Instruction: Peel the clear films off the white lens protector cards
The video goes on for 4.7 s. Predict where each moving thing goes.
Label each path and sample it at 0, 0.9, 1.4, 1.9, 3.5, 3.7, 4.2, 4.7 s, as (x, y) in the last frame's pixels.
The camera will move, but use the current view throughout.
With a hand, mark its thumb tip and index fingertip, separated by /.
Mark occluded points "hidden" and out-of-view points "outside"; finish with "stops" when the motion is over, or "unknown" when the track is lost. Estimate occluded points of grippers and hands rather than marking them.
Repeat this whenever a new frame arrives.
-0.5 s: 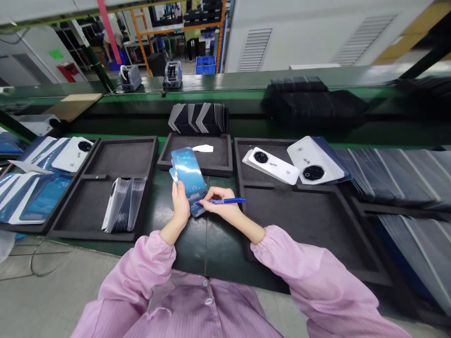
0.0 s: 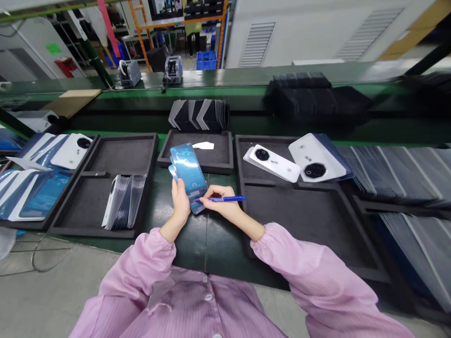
blue pen: (227, 199) (226, 201) (245, 191) (225, 202) (222, 197) stops
stack of blue-backed cards: (187, 177) (186, 176) (190, 175) (225, 179) (215, 184) stops
left hand: (180, 177)/(184, 174) (178, 175)/(181, 172) (180, 178)/(182, 169) (224, 207)/(215, 177) unknown
right hand: (200, 200)/(207, 203) (203, 205)/(210, 209) (226, 169)/(219, 167) (204, 198)/(212, 172) (201, 200)/(209, 178) stops

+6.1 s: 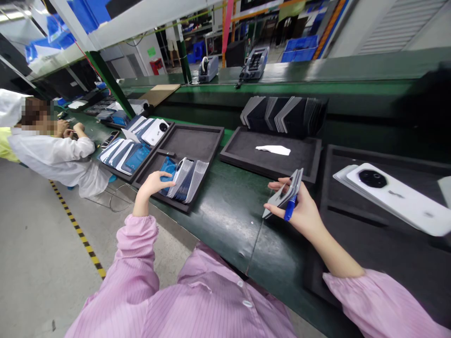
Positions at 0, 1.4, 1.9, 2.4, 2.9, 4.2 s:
blue pen: (290, 207) (296, 202) (307, 197) (294, 194) (345, 205) (304, 214)
stack of blue-backed cards: (285, 192) (289, 190) (301, 186) (283, 201) (255, 181) (248, 178)
single blue-backed card: (168, 174) (162, 158) (279, 180) (277, 204) (258, 177) (252, 176)
left hand: (176, 184)/(173, 180) (168, 166)/(162, 154) (279, 197)/(282, 177) (290, 210)/(293, 192) (247, 174)/(272, 177) (239, 174)/(273, 182)
right hand: (263, 204)/(278, 184) (267, 199)/(286, 180) (280, 188)/(299, 180) (273, 189)/(294, 188) (334, 183)/(325, 175) (266, 207)/(278, 218)

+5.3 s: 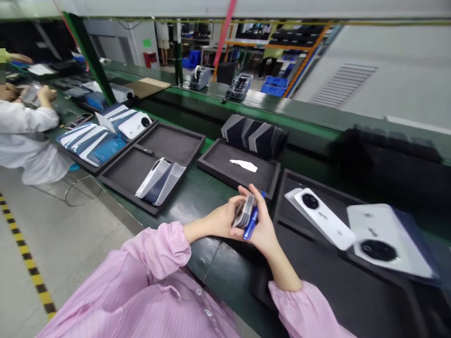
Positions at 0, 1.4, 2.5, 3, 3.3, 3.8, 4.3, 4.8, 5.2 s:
blue pen: (252, 222) (271, 211) (269, 211) (268, 212) (268, 211) (267, 212) (248, 204) (240, 201) (198, 181)
stack of blue-backed cards: (244, 212) (132, 164) (141, 168) (132, 161) (137, 161) (145, 173) (148, 173) stops
stack of white lens protector cards: (321, 218) (321, 218) (321, 218) (321, 218) (321, 218) (321, 218) (321, 218) (321, 218) (330, 215)
left hand: (247, 244)/(247, 198) (126, 172)/(141, 159) (152, 167)/(149, 170) (135, 161)/(137, 154) (128, 158)/(136, 159) (147, 167)/(154, 166) unknown
right hand: (226, 231)/(246, 187) (249, 204)/(268, 185) (246, 206)/(264, 185) (246, 206)/(264, 186) (246, 206)/(262, 187) (244, 207)/(260, 188) (241, 209)/(242, 193) (237, 204)/(234, 195) (291, 200)/(310, 178)

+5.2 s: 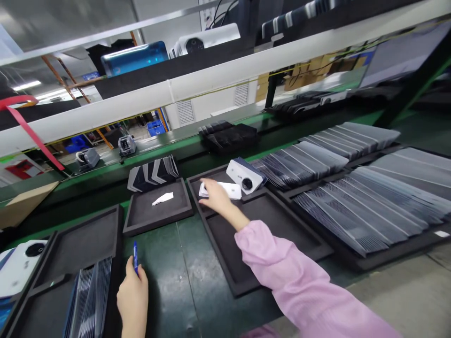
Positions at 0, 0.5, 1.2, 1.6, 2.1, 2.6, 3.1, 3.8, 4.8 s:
blue pen: (135, 257) (138, 256) (141, 265) stops
stack of white lens protector cards: (223, 192) (219, 191) (198, 204) (178, 240) (167, 237) (169, 233) (169, 245) (185, 260) (198, 257)
single white lens protector card: hidden hidden hidden hidden hidden (171, 231) (167, 243) (183, 256) (197, 251)
clear octagonal film: hidden hidden hidden hidden hidden (168, 224) (159, 223) (184, 233) (203, 227)
left hand: (139, 265)/(132, 260) (139, 265)/(132, 260) (166, 236)/(154, 219) (188, 250)/(171, 223) (175, 238)/(151, 218) (174, 235)/(176, 222) (165, 236)/(171, 223) (168, 240)/(194, 241) (186, 234)/(211, 237)
right hand: (201, 203)/(196, 183) (212, 193)/(212, 188) (188, 205)/(187, 208) (178, 270)/(165, 226) (174, 260)/(171, 236) (174, 261)/(177, 221) (174, 255)/(173, 230) (179, 225)/(180, 226) (201, 216)/(208, 217)

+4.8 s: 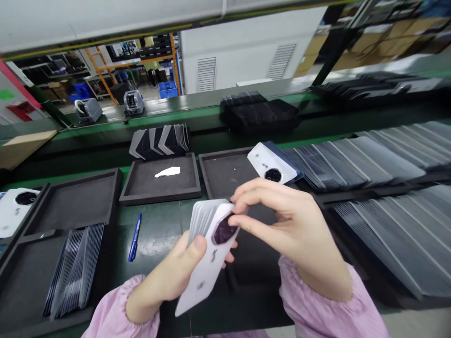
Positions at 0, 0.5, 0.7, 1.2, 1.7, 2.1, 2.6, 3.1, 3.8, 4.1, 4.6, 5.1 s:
stack of white lens protector cards: (205, 253) (199, 262) (196, 267) (193, 269) (193, 266) (194, 266) (195, 266) (196, 260) (203, 257) (204, 258) (198, 255) (192, 244)
single white lens protector card: (211, 257) (200, 262) (195, 264) (191, 266) (192, 263) (193, 262) (195, 263) (197, 257) (204, 255) (206, 256) (199, 254) (224, 192)
clear octagonal film: (225, 229) (200, 219) (214, 232) (280, 150) (269, 155) (268, 156) (264, 157) (239, 198) (207, 214) (207, 218) (202, 213) (238, 166)
right hand: (226, 214)/(239, 219) (218, 249)/(202, 257) (244, 235)/(226, 240) (266, 164)/(272, 172) (258, 170)/(258, 178) (258, 169)/(249, 180) (253, 171)/(261, 176) (243, 178)/(246, 179) (212, 201)/(210, 203) (206, 207)/(205, 198) (201, 225)/(208, 180) (235, 173)/(248, 161)

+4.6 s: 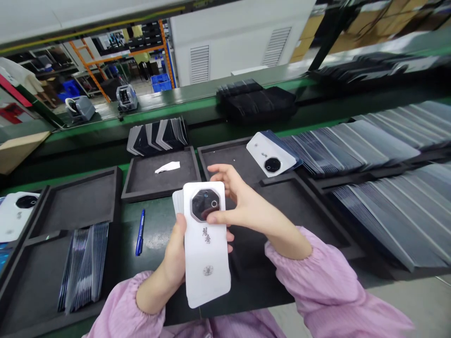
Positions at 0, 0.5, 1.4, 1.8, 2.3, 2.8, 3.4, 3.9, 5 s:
stack of white lens protector cards: (205, 245) (198, 235) (187, 232) (192, 240) (196, 244) (195, 243) (197, 245) hidden (182, 244)
single white lens protector card: (206, 243) (227, 182) (226, 207) stops
clear octagonal film: (206, 205) (239, 156) (220, 189) hidden hidden hidden hidden hidden (210, 193)
clear octagonal film: hidden (194, 185) (184, 202) (191, 212) (200, 220) (199, 218) (203, 221) (203, 222) (211, 176)
left hand: (182, 212)/(222, 219) (196, 213)/(203, 201) (177, 215)/(198, 210) (178, 230)/(206, 228) (184, 244)/(212, 233) (181, 240)/(213, 233) (187, 244)/(214, 231) unknown
right hand: (206, 216)/(210, 172) (237, 163)/(249, 151) (223, 190)/(220, 178) (193, 202)/(186, 201) (199, 207)/(203, 211) (199, 206)/(204, 209) (203, 208)/(209, 209) (205, 211)/(209, 212) (216, 173)/(225, 168)

